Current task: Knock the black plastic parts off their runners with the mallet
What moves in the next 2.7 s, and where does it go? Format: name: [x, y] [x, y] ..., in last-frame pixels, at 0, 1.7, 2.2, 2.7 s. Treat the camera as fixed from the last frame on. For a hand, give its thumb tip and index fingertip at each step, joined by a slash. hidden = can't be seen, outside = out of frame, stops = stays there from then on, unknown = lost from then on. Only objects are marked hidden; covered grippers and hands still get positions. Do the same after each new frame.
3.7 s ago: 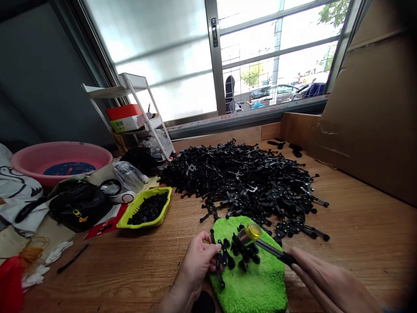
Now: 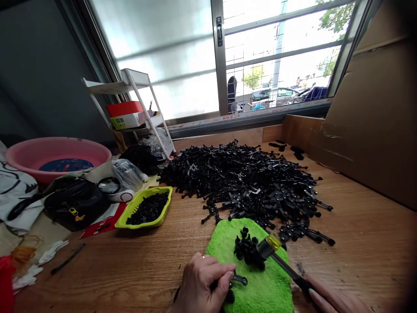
black plastic runner with parts: [231, 282] [220, 263] [199, 244] [199, 230]
left hand: [231, 273]/[239, 271] [216, 255]/[221, 265] [199, 245]/[204, 239] [202, 231]/[199, 226]

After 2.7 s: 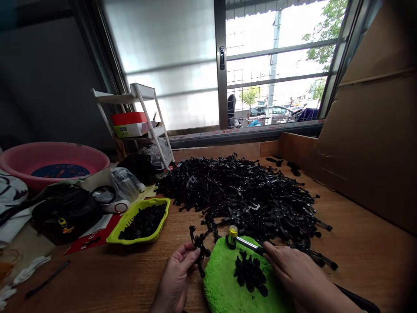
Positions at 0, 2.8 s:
black plastic runner with parts: [199, 248] [209, 231]
left hand: [202, 250]/[199, 244] [214, 229]/[209, 230]
right hand: [267, 253]/[269, 263] [278, 265]/[269, 243]

